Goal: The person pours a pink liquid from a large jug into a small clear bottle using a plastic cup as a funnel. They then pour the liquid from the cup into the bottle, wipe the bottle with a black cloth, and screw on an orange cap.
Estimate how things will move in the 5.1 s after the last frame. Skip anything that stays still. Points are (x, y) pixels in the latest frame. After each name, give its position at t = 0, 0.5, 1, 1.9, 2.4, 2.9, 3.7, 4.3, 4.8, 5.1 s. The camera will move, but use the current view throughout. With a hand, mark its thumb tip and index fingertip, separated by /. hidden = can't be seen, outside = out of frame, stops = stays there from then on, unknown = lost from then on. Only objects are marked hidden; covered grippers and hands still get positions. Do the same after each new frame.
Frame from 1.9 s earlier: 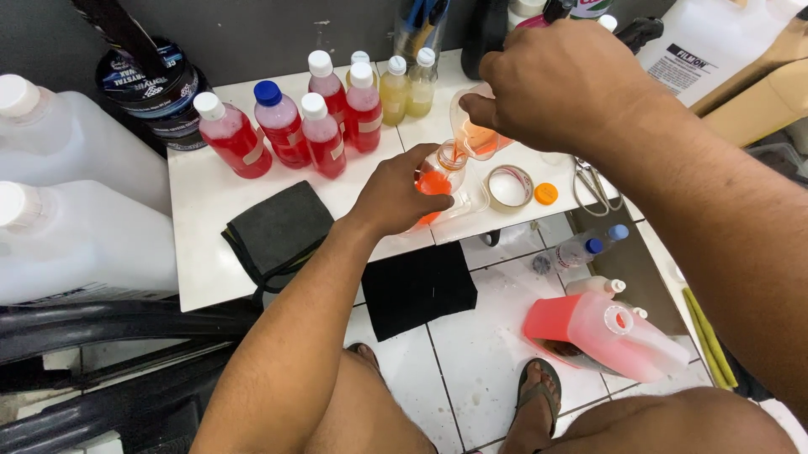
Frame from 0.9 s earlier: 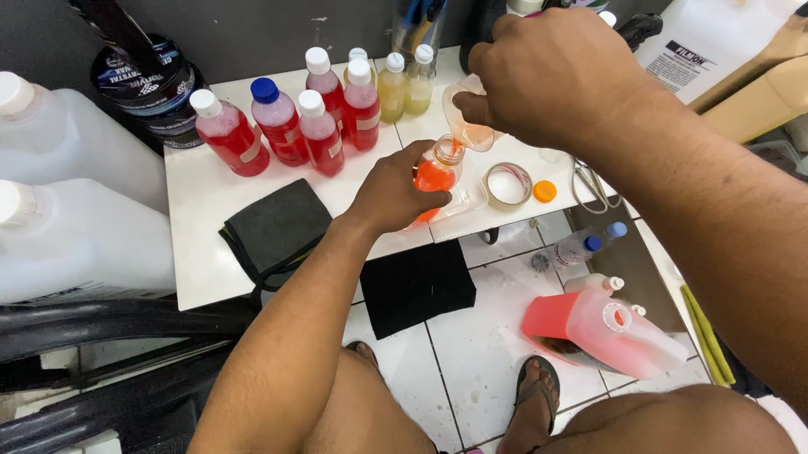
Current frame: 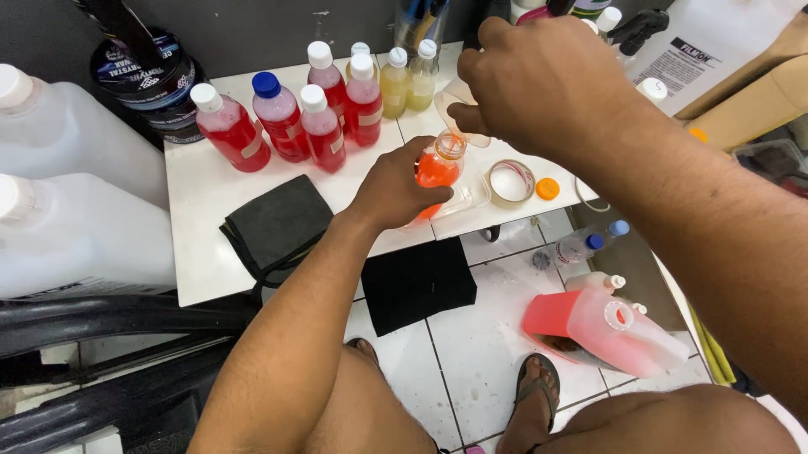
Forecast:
clear plastic measuring cup: (467, 106) (463, 100) (461, 92) (461, 81) (460, 82) (460, 93) (478, 123) (545, 173) (542, 234) (500, 256)
left hand: (451, 191)/(435, 140) (449, 192)/(439, 146) (449, 194)/(439, 148) (452, 198)/(434, 140) (451, 197)/(438, 148) (416, 116)/(426, 98) (425, 109)/(439, 104) (471, 151)/(427, 98) (534, 298)/(520, 295) (485, 306)/(467, 281)
right hand: (455, 117)/(491, 79) (455, 123)/(489, 86) (451, 129)/(483, 92) (455, 131)/(476, 104) (462, 131)/(477, 124) (479, 128)/(480, 139) (488, 130)/(520, 145) (581, 156)/(570, 182) (563, 224)/(569, 249) (514, 254)/(517, 275)

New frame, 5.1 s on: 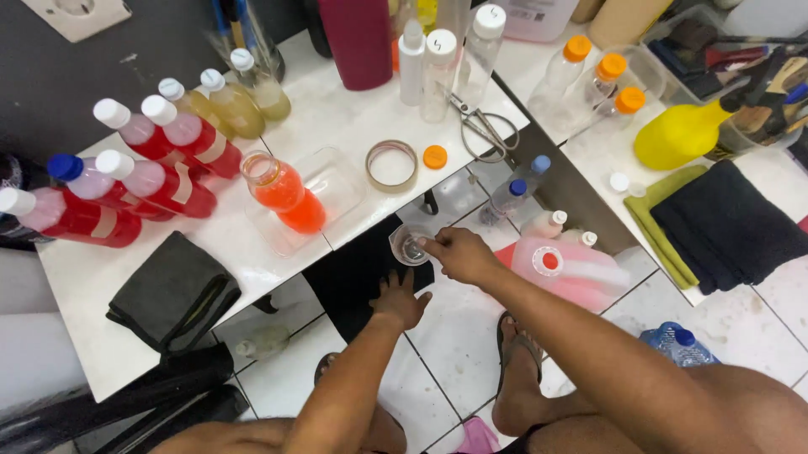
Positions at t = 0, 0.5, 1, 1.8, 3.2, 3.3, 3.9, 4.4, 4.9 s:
clear plastic measuring cup: (410, 245) (417, 271) (435, 280) stops
large jug of pink liquid: (562, 271) (562, 271) (562, 271) (562, 271) (530, 293) (529, 292) (523, 292) (527, 299) (536, 298)
left hand: (429, 292)/(409, 271) (449, 311)/(425, 293) (472, 336)/(449, 307) (521, 307)/(500, 287) (477, 287)/(502, 290) (476, 286)/(501, 290) (471, 285)/(501, 291) (475, 291)/(508, 300) (492, 288)/(526, 301)
right hand: (420, 240)/(434, 257) (427, 269)/(432, 282) (440, 279)/(450, 291) (560, 288)/(563, 276) (487, 291)/(505, 287) (485, 293)/(504, 289) (485, 283)/(495, 290) (484, 283)/(491, 291) (482, 291)/(485, 294)

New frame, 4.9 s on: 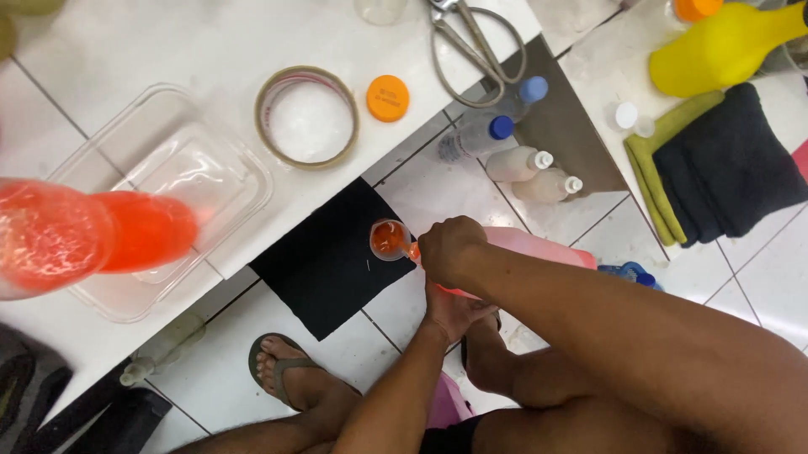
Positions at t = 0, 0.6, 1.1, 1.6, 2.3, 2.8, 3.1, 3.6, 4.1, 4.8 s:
large jug of pink liquid: (505, 261) (511, 257) (508, 257) (504, 256) (490, 261) (480, 256) (478, 253) (479, 252) (485, 242) (483, 241)
left hand: (454, 252)/(491, 260) (405, 264)/(440, 270) (384, 277)/(421, 280) (431, 254)/(471, 255) (417, 254)/(465, 254) (415, 258)/(453, 257) (416, 257)/(446, 249) (421, 271)/(429, 250) (435, 274)/(425, 254) (379, 271)/(384, 214)
right hand: (445, 266)/(448, 265) (449, 271)/(447, 256) (444, 270)/(444, 256) (444, 270)/(441, 258) (443, 276)/(456, 267) (446, 277)/(458, 252) (448, 271)/(454, 242) (469, 285)/(462, 245) (528, 274)/(506, 229) (396, 291)/(403, 241)

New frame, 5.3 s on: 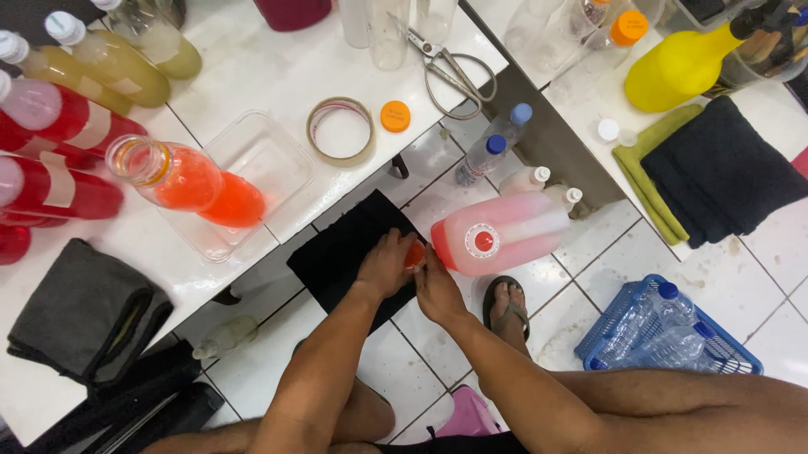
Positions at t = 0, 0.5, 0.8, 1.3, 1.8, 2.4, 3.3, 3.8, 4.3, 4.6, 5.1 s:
clear plastic measuring cup: (414, 255) (402, 259) (370, 231) (256, 135) (188, 89) (176, 117) (265, 113) (251, 99) (246, 110) (241, 108) (232, 114)
left hand: (410, 272)/(414, 237) (427, 296)/(401, 243) (407, 292)/(353, 212) (220, 203)/(112, 27) (130, 291)/(23, 110) (78, 256)/(30, 146) (213, 238)/(123, 150) (202, 214)/(155, 154) (188, 231)/(147, 163) stops
right hand: (417, 264)/(427, 245) (422, 249)/(420, 257) (389, 227)/(400, 240) (264, 76)/(305, 140) outside/(206, 58) (114, 15)/(224, 99) (230, 48)/(273, 104) (210, 35)/(236, 82) (190, 61)/(219, 92) (171, 65)/(214, 99) (139, 68)/(205, 107)

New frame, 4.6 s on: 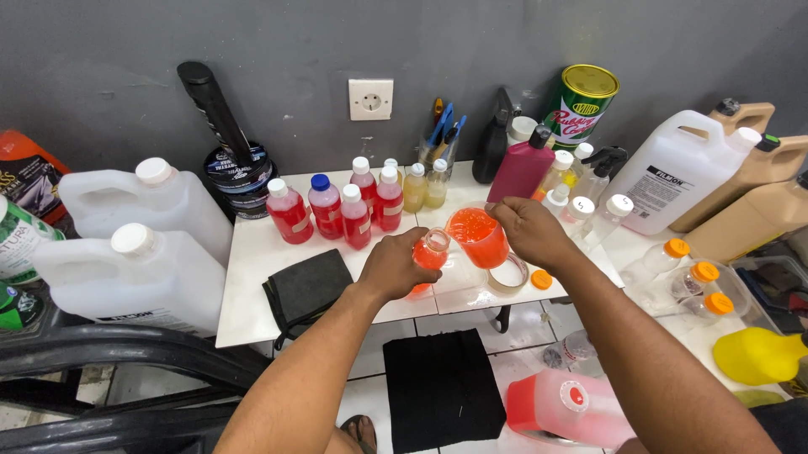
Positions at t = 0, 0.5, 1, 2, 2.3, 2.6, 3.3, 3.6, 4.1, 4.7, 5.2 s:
right hand: (492, 209)/(491, 227) (485, 206)/(489, 229) (478, 203)/(486, 227) (473, 201)/(484, 225) (475, 203)/(484, 225) (474, 202)/(482, 223) (473, 202)/(483, 224) (471, 203)/(484, 225) (473, 203)/(485, 226) (473, 202)/(482, 224) (488, 221)/(489, 236)

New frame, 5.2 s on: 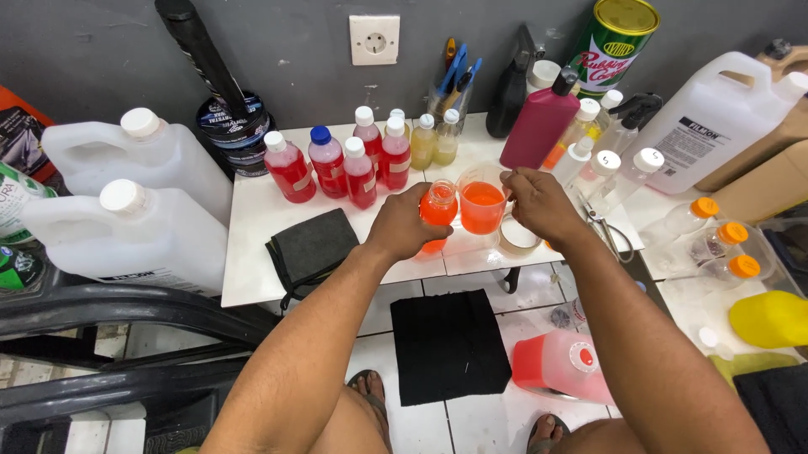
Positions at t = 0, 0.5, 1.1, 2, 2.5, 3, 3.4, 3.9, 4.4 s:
clear plastic measuring cup: (481, 201) (485, 203) (503, 183) (475, 219) stops
orange bottle cap: (556, 239) (556, 239) (556, 239) (556, 239) (556, 239) (553, 236) (528, 201) (492, 213) (554, 225)
left hand: (449, 230)/(437, 191) (455, 231)/(436, 190) (456, 234)/(439, 187) (444, 235)/(429, 196) (445, 237)/(428, 196) (455, 235)/(426, 192) (451, 230)/(427, 195) (441, 238)/(439, 198) (434, 246)/(420, 189)
right hand: (504, 177)/(504, 194) (512, 184)/(508, 204) (534, 165)/(527, 184) (496, 211)/(490, 227) (502, 199)/(504, 209) (551, 245)/(547, 228) (526, 212)/(518, 188) (491, 222)/(479, 201) (556, 239)/(549, 221)

